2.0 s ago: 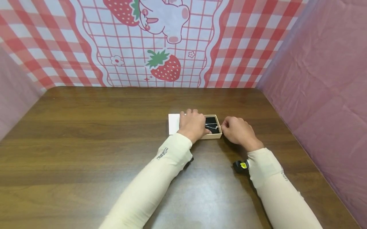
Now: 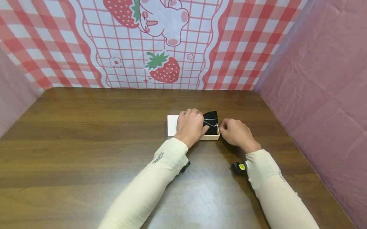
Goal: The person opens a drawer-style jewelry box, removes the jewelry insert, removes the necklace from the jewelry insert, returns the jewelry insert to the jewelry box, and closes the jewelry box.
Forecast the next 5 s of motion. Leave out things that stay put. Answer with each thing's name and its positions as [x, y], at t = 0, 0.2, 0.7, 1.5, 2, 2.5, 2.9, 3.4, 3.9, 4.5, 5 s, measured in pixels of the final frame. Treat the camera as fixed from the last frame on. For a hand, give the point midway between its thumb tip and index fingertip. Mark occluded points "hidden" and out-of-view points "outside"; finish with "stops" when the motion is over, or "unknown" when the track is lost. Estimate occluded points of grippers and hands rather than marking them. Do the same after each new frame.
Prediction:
black square foam jewelry insert: [210, 122] [210, 121] [208, 117] [204, 112] [194, 112] [191, 111] [190, 110] [187, 109] stops
thin silver necklace: [212, 123] [212, 122] [212, 119] [207, 113] [197, 113] [194, 111] [193, 111] [189, 109] stops
left hand: [207, 123] [207, 122] [206, 121] [203, 116] [193, 117] [190, 115] [189, 116] [186, 115] [186, 116] [184, 114] [184, 113]
right hand: [225, 128] [225, 129] [225, 128] [225, 129] [225, 129] [225, 129] [226, 126] [221, 119] [212, 116] [203, 110] [199, 109]

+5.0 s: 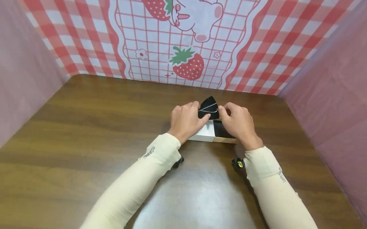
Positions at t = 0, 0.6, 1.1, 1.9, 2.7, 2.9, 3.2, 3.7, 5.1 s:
black square foam jewelry insert: [208, 109] [209, 109] [209, 111] [204, 116] [205, 117] [205, 117] [205, 117] [206, 116] [205, 111]

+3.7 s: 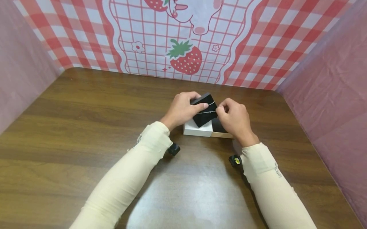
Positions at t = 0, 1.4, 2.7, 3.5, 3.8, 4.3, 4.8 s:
black square foam jewelry insert: [204, 111] [203, 106] [202, 98] [199, 93] [196, 91] [195, 91] [191, 88]
thin silver necklace: [210, 110] [210, 110] [205, 109] [202, 110] [201, 108] [201, 108] [195, 112]
left hand: [209, 104] [207, 102] [200, 92] [196, 88] [193, 86] [192, 86] [188, 85]
right hand: [224, 109] [224, 110] [224, 110] [223, 112] [222, 113] [222, 113] [216, 114]

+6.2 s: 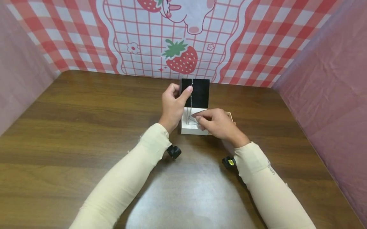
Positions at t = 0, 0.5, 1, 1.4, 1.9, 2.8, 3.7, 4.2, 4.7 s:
black square foam jewelry insert: [196, 94] [197, 94] [196, 94] [194, 94] [191, 94] [190, 95] [195, 102] stops
thin silver necklace: [190, 115] [191, 115] [191, 114] [190, 114] [191, 114] [200, 104] [203, 101] [206, 102] [208, 97]
left hand: [192, 90] [194, 91] [192, 91] [191, 90] [188, 90] [188, 91] [194, 96] stops
right hand: [198, 119] [195, 119] [194, 122] [195, 124] [200, 117] [214, 105] [220, 98] [222, 98] [225, 97]

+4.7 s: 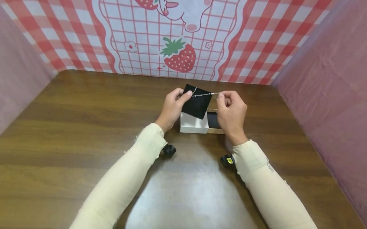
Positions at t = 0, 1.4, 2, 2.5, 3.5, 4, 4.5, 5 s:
black square foam jewelry insert: [196, 101] [189, 99] [188, 98] [188, 98] [188, 98] [188, 98] stops
thin silver necklace: [206, 95] [216, 96] [214, 102] [212, 103] [211, 102] [212, 100] [214, 98] [217, 94]
left hand: [194, 96] [186, 94] [185, 93] [185, 94] [185, 94] stops
right hand: [224, 95] [231, 94] [228, 95] [225, 94] [224, 93] [226, 89] [231, 84] [234, 80]

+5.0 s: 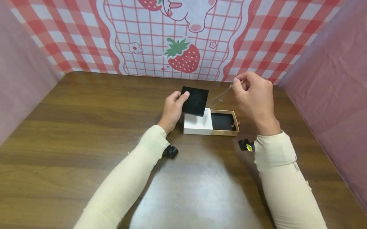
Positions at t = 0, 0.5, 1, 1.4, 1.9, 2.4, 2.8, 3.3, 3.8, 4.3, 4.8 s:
thin silver necklace: [221, 95] [225, 100] [227, 98] [226, 94] [226, 93] [225, 90] [225, 90] [226, 90] [231, 90] [257, 96] [254, 93]
right hand: [239, 81] [244, 88] [250, 84] [249, 77] [248, 74] [248, 73] [248, 72] [253, 71] [259, 69] [271, 68] [275, 68]

